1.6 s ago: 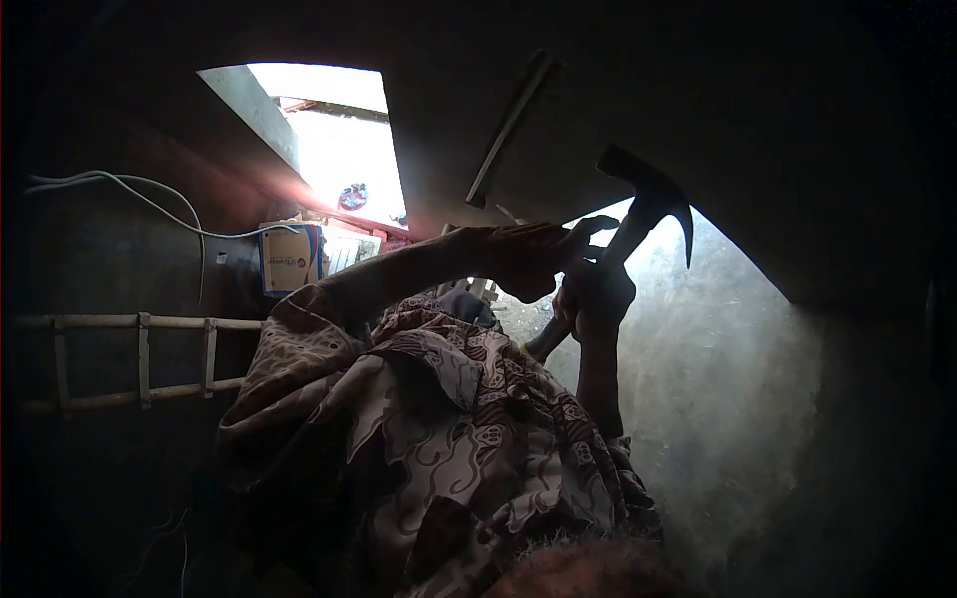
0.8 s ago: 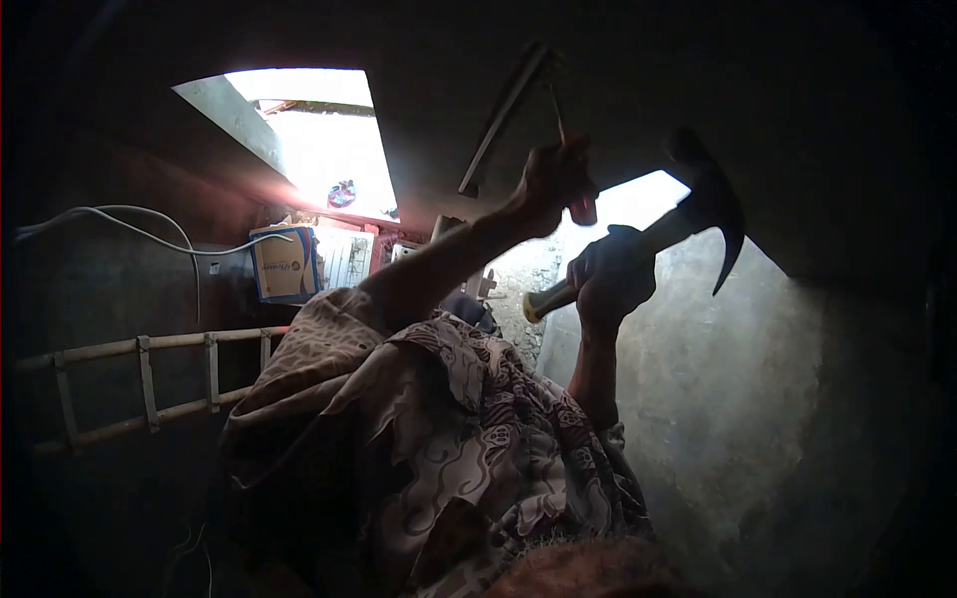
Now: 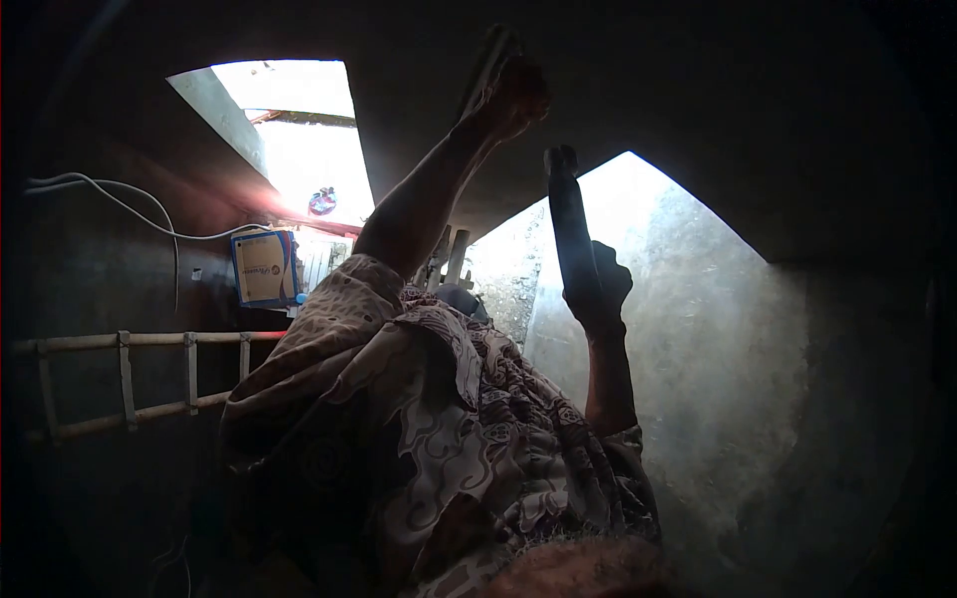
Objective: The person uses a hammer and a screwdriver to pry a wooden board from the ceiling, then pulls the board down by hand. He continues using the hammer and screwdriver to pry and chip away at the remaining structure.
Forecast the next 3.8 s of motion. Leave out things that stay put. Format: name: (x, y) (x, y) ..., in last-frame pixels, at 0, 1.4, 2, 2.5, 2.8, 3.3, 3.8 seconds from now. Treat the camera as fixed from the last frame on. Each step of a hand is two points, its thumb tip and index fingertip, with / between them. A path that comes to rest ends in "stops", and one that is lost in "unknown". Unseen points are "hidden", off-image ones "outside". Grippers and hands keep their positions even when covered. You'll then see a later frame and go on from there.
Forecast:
claw hammer with yellow and black handle: (576, 247) (672, 289) (605, 213) (600, 256) (607, 174) (667, 238) (703, 218)
red-handled screwdriver: (523, 87) (550, 62) (539, 92) (541, 81) (541, 69) (575, 70) (585, 54)
left hand: (522, 43)/(530, 74) (546, 26)/(556, 52) (554, 71)/(550, 92) (551, 52)/(540, 69) (560, 47)/(547, 59) (576, 44)/(587, 56) (594, 38)/(608, 44)
right hand: (564, 259)/(578, 253) (606, 219)/(604, 210) (587, 226)/(580, 246) (572, 246)/(594, 249) (588, 202)/(591, 192) (616, 200)/(615, 206) (685, 216)/(652, 225)

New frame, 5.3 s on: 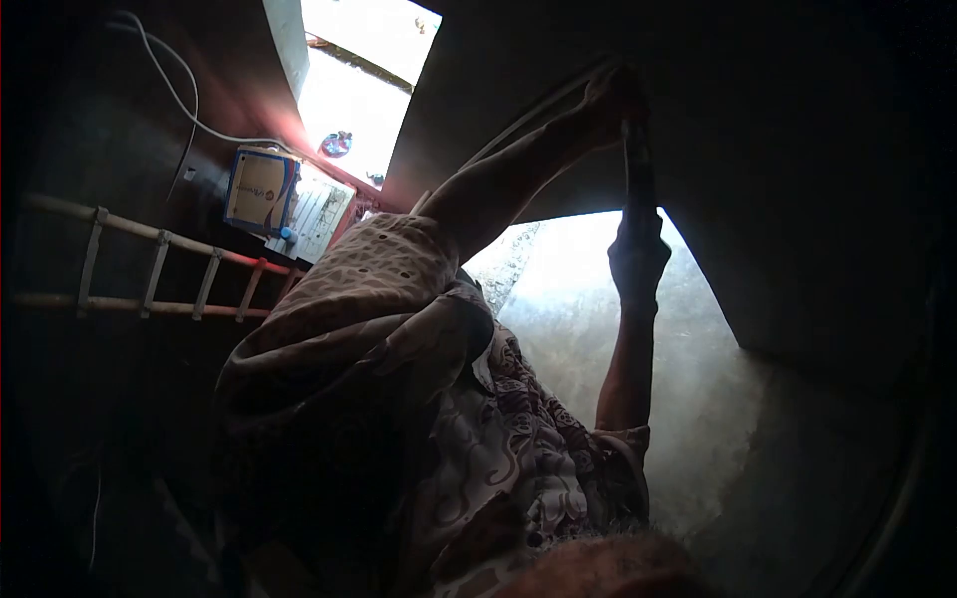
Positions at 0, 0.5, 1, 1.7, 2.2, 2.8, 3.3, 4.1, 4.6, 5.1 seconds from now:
claw hammer with yellow and black handle: (639, 194) (669, 217) (683, 257) (588, 247) (598, 246) (615, 204) (595, 210) (600, 198) (611, 280) (595, 248)
red-handled screwdriver: (625, 87) (631, 90) (636, 57) (599, 112) (609, 107) (607, 91) (603, 87) (599, 79) (590, 98) (577, 119)
left hand: (634, 63)/(630, 84) (649, 82)/(641, 96) (639, 47)/(649, 60) (618, 96)/(616, 115) (626, 77)/(636, 95) (621, 83)/(619, 89) (622, 78)/(624, 79) (612, 64)/(619, 71) (598, 107)/(587, 117) (602, 113)/(594, 119)
right hand: (630, 234)/(634, 235) (641, 214)/(647, 218) (649, 245)/(650, 248) (594, 270)/(599, 267) (599, 262)/(614, 259) (616, 226)/(627, 225) (602, 232)/(626, 229) (598, 221)/(607, 228) (588, 298)/(597, 286) (581, 270)/(592, 268)

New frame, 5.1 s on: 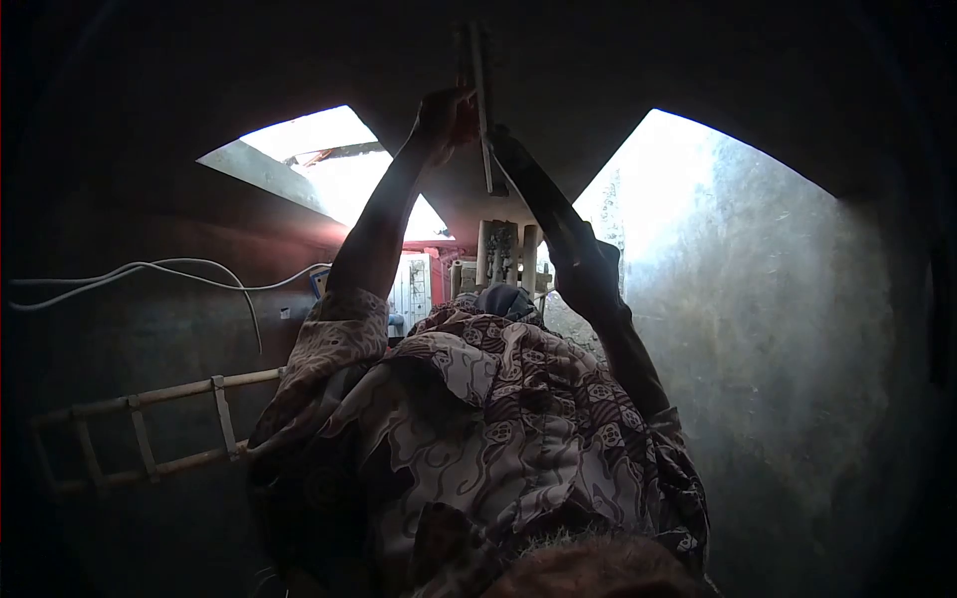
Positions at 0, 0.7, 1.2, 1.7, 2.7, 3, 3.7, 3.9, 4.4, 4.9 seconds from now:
claw hammer with yellow and black handle: (550, 206) (519, 173) (541, 191) (683, 209) (620, 201) (638, 211) (704, 273) (587, 124) (609, 117) (689, 129)
red-handled screwdriver: (461, 108) (469, 80) (466, 100) (483, 50) (502, 104) (490, 62) (492, 38) (511, 33) (510, 30) outside
left hand: (474, 84)/(475, 94) (479, 54)/(481, 63) (465, 71)/(476, 81) (467, 21)/(480, 26) (505, 80)/(515, 107) (479, 27)/(497, 44) (486, 9)/(492, 24) outside/(508, 9) (495, 3)/(506, 16) outside
right hand: (551, 237)/(562, 227) (522, 196)/(532, 184) (541, 223)/(547, 211) (587, 167)/(584, 185) (585, 225)/(588, 226) (611, 239)/(609, 221) (589, 193)/(593, 204) (579, 153)/(596, 157) (604, 161)/(607, 163) (612, 135)/(626, 128)

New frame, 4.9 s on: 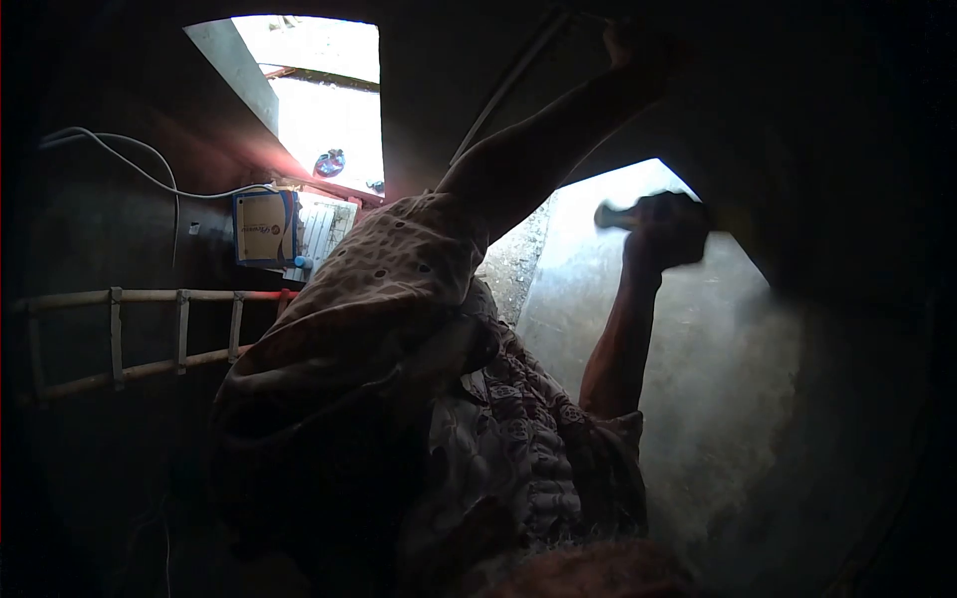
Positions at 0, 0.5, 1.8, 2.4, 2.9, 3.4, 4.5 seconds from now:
claw hammer with yellow and black handle: (721, 220) (670, 217) (674, 299) (692, 177) (778, 263) (746, 182) (595, 210)
red-handled screwdriver: (631, 33) (603, 105) (589, 65) (604, 46) (619, 37) (635, 30) (556, 77)
left hand: (636, 12)/(658, 25) (615, 86)/(618, 116) (602, 40)/(600, 51) (627, 23)/(631, 37) (619, 14)/(635, 29) (626, 1)/(636, 11) (578, 54)/(577, 57)
right hand: (657, 191)/(670, 191) (644, 215)/(617, 235) (647, 236)/(627, 242) (644, 194)/(649, 200) (712, 186)/(694, 187) (698, 172)/(691, 187) (574, 243)/(597, 237)

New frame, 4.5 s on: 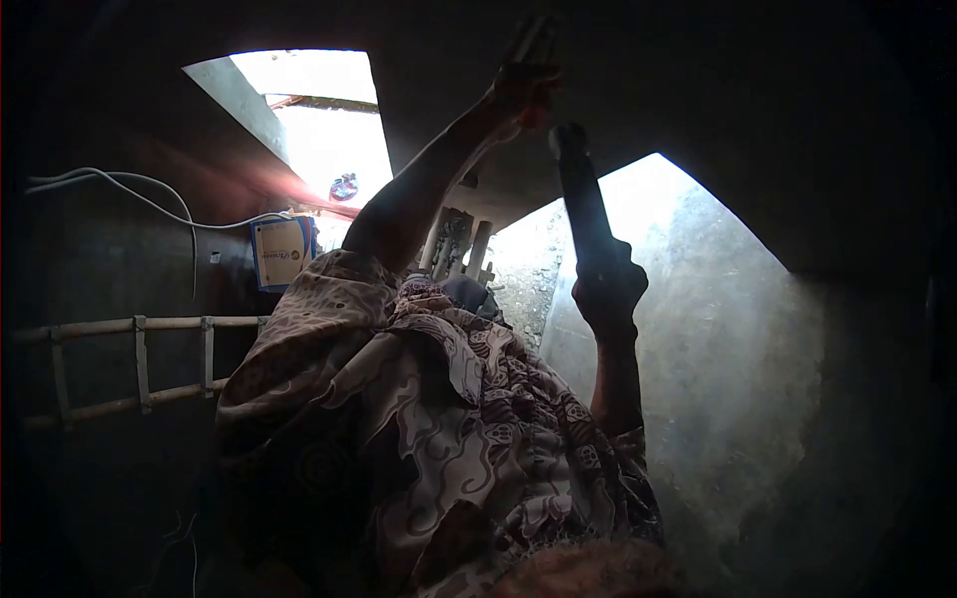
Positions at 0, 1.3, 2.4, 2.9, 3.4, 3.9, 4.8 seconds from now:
claw hammer with yellow and black handle: (588, 217) (636, 176) (558, 115) (566, 86) (534, 109) (466, 164) (527, 167)
red-handled screwdriver: (538, 87) (566, 63) (504, 12) (522, 8) (533, 7) outside (504, 36)
left hand: (556, 61)/(557, 64) (593, 69)/(593, 66) outside outside (554, 4)/(549, 5) outside (539, 16)/(537, 29)
right hand: (570, 252)/(591, 244) (607, 204)/(609, 190) (568, 155)/(590, 149) (579, 142)/(591, 129) (572, 166)/(595, 152) (546, 173)/(560, 143) (549, 199)/(568, 190)

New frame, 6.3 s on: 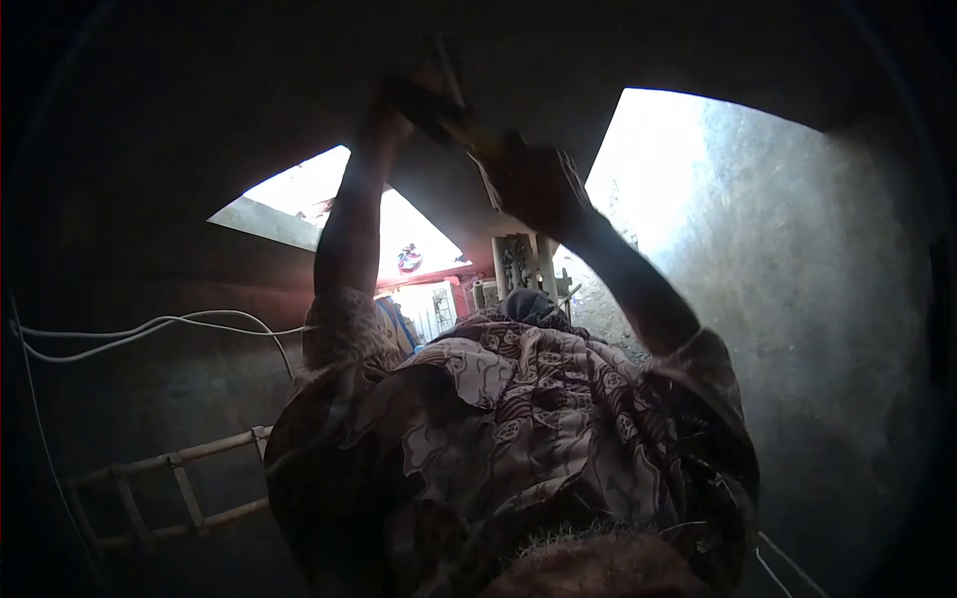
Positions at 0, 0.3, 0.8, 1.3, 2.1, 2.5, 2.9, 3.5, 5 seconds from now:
claw hammer with yellow and black handle: (468, 135) (552, 202) (616, 181) (609, 181) (749, 193) (640, 142) (588, 93) (603, 126) (626, 106)
red-handled screwdriver: (407, 84) (470, 174) (467, 76) (460, 47) (462, 40) (455, 42) (467, 13) (459, 56) (432, 37)
left hand: (418, 80)/(425, 78) (475, 144)/(477, 154) (457, 41)/(466, 59) (444, 26)/(464, 39) (444, 22)/(459, 28) (439, 27)/(458, 24) (437, 9)/outside (440, 33)/(466, 43) (406, 23)/(423, 29)
right hand: (485, 157)/(504, 149) (563, 234)/(561, 227) (590, 208)/(589, 211) (542, 164)/(556, 167) (580, 132)/(587, 145) (537, 147)/(552, 153) (561, 118)/(563, 124) (566, 133)/(569, 162) (543, 114)/(554, 133)

